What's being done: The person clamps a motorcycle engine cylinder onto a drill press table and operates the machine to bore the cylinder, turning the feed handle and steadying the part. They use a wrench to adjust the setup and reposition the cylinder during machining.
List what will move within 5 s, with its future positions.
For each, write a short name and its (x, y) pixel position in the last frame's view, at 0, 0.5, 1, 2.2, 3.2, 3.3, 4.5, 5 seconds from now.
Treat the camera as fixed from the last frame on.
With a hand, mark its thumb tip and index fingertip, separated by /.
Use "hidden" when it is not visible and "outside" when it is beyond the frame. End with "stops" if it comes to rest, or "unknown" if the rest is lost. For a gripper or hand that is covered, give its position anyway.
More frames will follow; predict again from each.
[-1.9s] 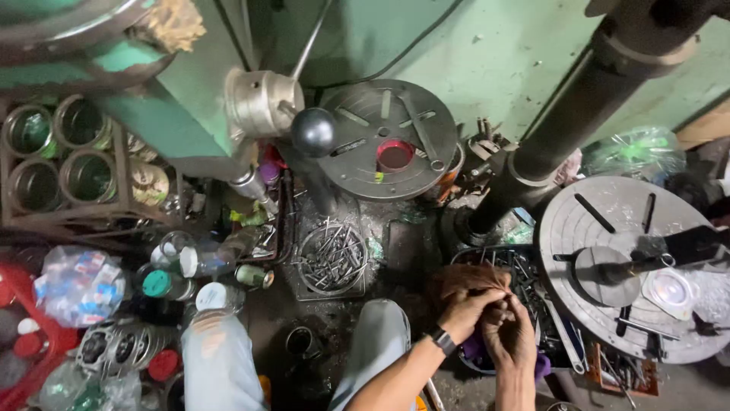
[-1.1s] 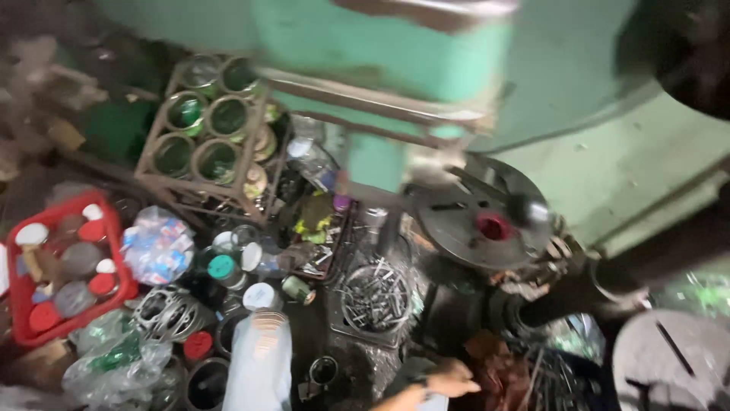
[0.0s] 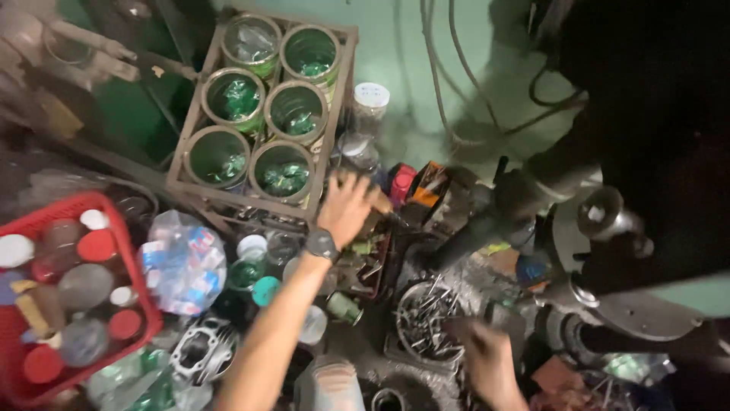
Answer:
motorcycle engine cylinder head: (388, 403) (388, 403) (388, 403) (388, 403) (388, 403) (377, 408) outside outside
wooden-handled applicator tool: (386, 210) (381, 192) (384, 193) (384, 197) hidden hidden (436, 201) (436, 201)
small steel engine valve: hidden (407, 245) (407, 242) (399, 245) hidden hidden outside outside
left hand: (364, 203)/(374, 186) (359, 181)/(364, 167) (362, 182)/(365, 170) (363, 180)/(360, 172) (394, 380)/(370, 344) outside/(380, 370) outside/(393, 386) outside/(392, 399)
right hand: (461, 333)/(451, 325) (419, 254)/(411, 246) (414, 251)/(409, 243) (414, 254)/(407, 246) outside outside outside outside

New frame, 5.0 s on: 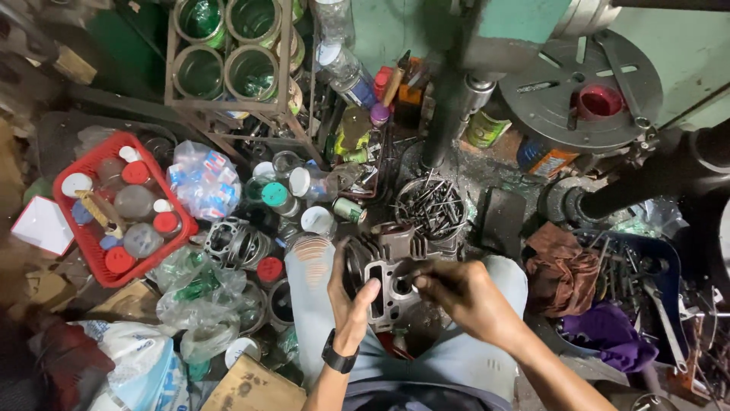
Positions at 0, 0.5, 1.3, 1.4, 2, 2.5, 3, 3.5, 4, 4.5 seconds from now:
motorcycle engine cylinder head: (390, 277) (375, 314) outside outside (456, 184) (437, 125) (453, 128) (467, 129) (474, 131) (500, 147)
long steel combination wrench: (623, 80) (623, 80) (623, 80) (623, 80) (623, 80) (623, 80) (623, 80) (623, 80) (623, 80) (624, 119)
left hand: (376, 283)/(350, 238) (379, 287)/(353, 242) (390, 277)/(392, 226) (407, 275)/(422, 235) (406, 166)/(413, 177) (412, 147)/(419, 162) (410, 143)/(420, 151) (411, 141)/(418, 160) (413, 145)/(417, 168) (418, 149)/(425, 163)
right hand: (422, 288)/(417, 279) (423, 292)/(456, 259) (522, 290)/(487, 272) (504, 304)/(472, 286) (488, 220)/(491, 213) (438, 139)/(452, 133) (433, 140)/(455, 137) (435, 139)/(458, 119) (438, 140)/(456, 130) (624, 134)/(650, 127)

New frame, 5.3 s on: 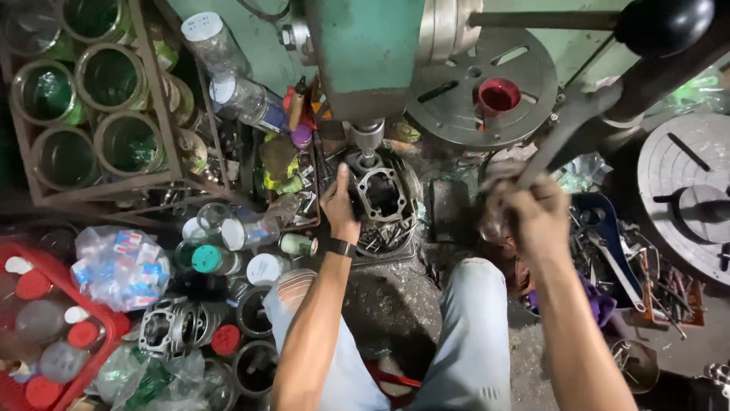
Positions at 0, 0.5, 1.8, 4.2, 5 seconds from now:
motorcycle engine cylinder head: (383, 192) (381, 199) (401, 205) (390, 194) (389, 200)
long steel combination wrench: (555, 139) (377, 164) (325, 164) (443, 205) (443, 217)
left hand: (343, 169)/(355, 174) (344, 170)/(356, 176) (345, 168)/(337, 170) (349, 172)/(355, 178) (353, 180)/(358, 181)
right hand: (505, 195)/(497, 172) (373, 166)/(379, 149) (326, 151)/(318, 144) (455, 205)/(437, 210) (457, 207)/(439, 221)

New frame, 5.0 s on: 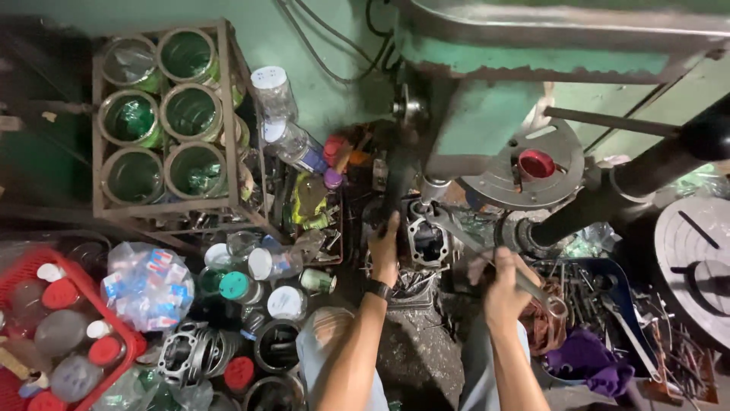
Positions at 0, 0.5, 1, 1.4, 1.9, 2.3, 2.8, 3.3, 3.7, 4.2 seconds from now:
motorcycle engine cylinder head: (427, 239) (425, 243) (437, 233) (432, 249) (422, 256) (431, 244) (417, 254) (379, 243) (373, 238) (383, 239)
long steel combination wrench: (493, 257) (483, 205) (463, 181) (634, 178) (561, 200) (559, 178) stops
small red cup: (535, 164) (535, 164) (535, 164) (535, 164) (535, 164) (535, 164) (535, 164) (527, 171) (516, 158) (512, 168)
left hand: (395, 217)/(396, 219) (390, 219)/(389, 221) (404, 220)/(406, 223) (400, 223)/(394, 227) (391, 226)/(371, 220) (424, 108)/(426, 79) (431, 137)/(424, 133) (538, 191)/(535, 160) (513, 181)/(510, 145) (490, 182)/(491, 177)
right hand: (506, 249)/(487, 261) (502, 203)/(496, 199) (472, 174)/(465, 171) (616, 156)/(608, 155) (578, 203)/(568, 176) (439, 244)/(441, 200) (437, 246)/(431, 207) (412, 242)/(411, 221) (408, 235)/(406, 219) (418, 236)/(415, 222)

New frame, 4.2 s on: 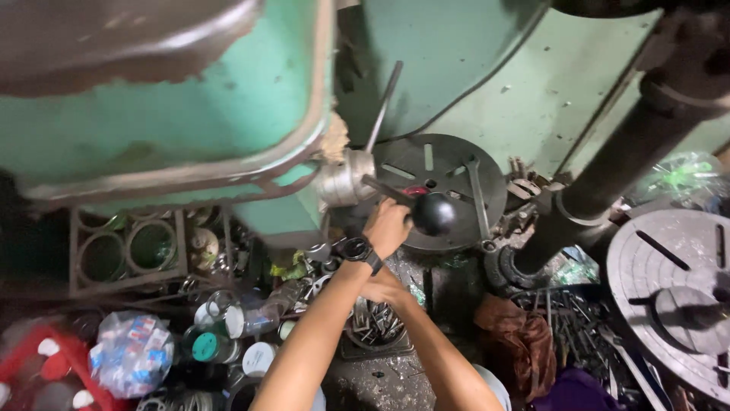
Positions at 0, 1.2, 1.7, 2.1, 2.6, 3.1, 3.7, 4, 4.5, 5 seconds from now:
motorcycle engine cylinder head: (321, 288) (360, 302) (363, 300) (346, 309) (342, 313) (319, 291) (316, 289) (317, 291) (321, 291) (338, 285)
left hand: (407, 221)/(407, 215) (320, 286)/(326, 266) (311, 282)/(333, 270) (303, 283)/(316, 276) (402, 238)/(396, 215) (412, 222)/(413, 204) (400, 220)/(398, 213) (397, 224)/(400, 217) (392, 224)/(394, 222) (319, 295)/(345, 277)
right hand: (345, 284)/(348, 268) (353, 294)/(357, 271) (352, 295)/(358, 273) (334, 301)/(339, 269) (347, 288)/(348, 264) (336, 286)/(342, 271) (338, 285)/(344, 268) (336, 286)/(343, 271) (338, 284)/(343, 272) (355, 271)/(352, 249)

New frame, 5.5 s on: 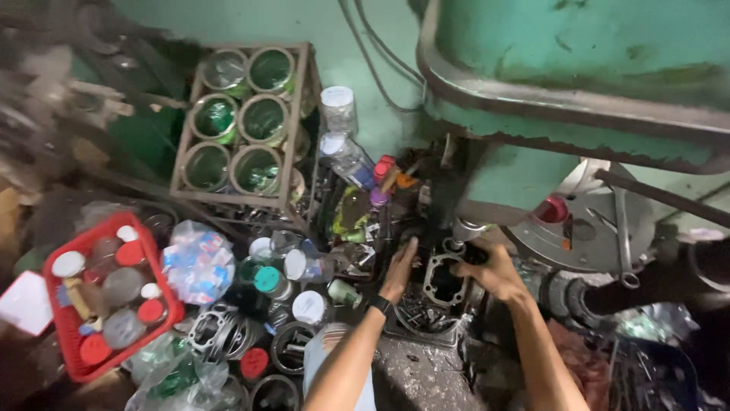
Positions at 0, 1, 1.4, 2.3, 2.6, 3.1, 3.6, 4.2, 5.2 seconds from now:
motorcycle engine cylinder head: (449, 279) (462, 283) (463, 282) (465, 287) (462, 286) (455, 281) (442, 285) (440, 276) (425, 265)
left hand: (412, 241)/(414, 241) (422, 244)/(442, 250) (419, 247)/(436, 247) (425, 251)/(442, 252) (423, 248)/(444, 252) (417, 245)/(431, 246) (409, 244)/(425, 248) (464, 293)/(463, 280) (534, 230)/(542, 221)
right hand: (458, 271)/(462, 249) (470, 275)/(475, 258) (472, 276)/(481, 253) (475, 276)/(481, 267) (471, 278)/(477, 260) (464, 274)/(471, 255) (453, 273)/(456, 237) (451, 273)/(456, 237) (448, 260)/(446, 237)

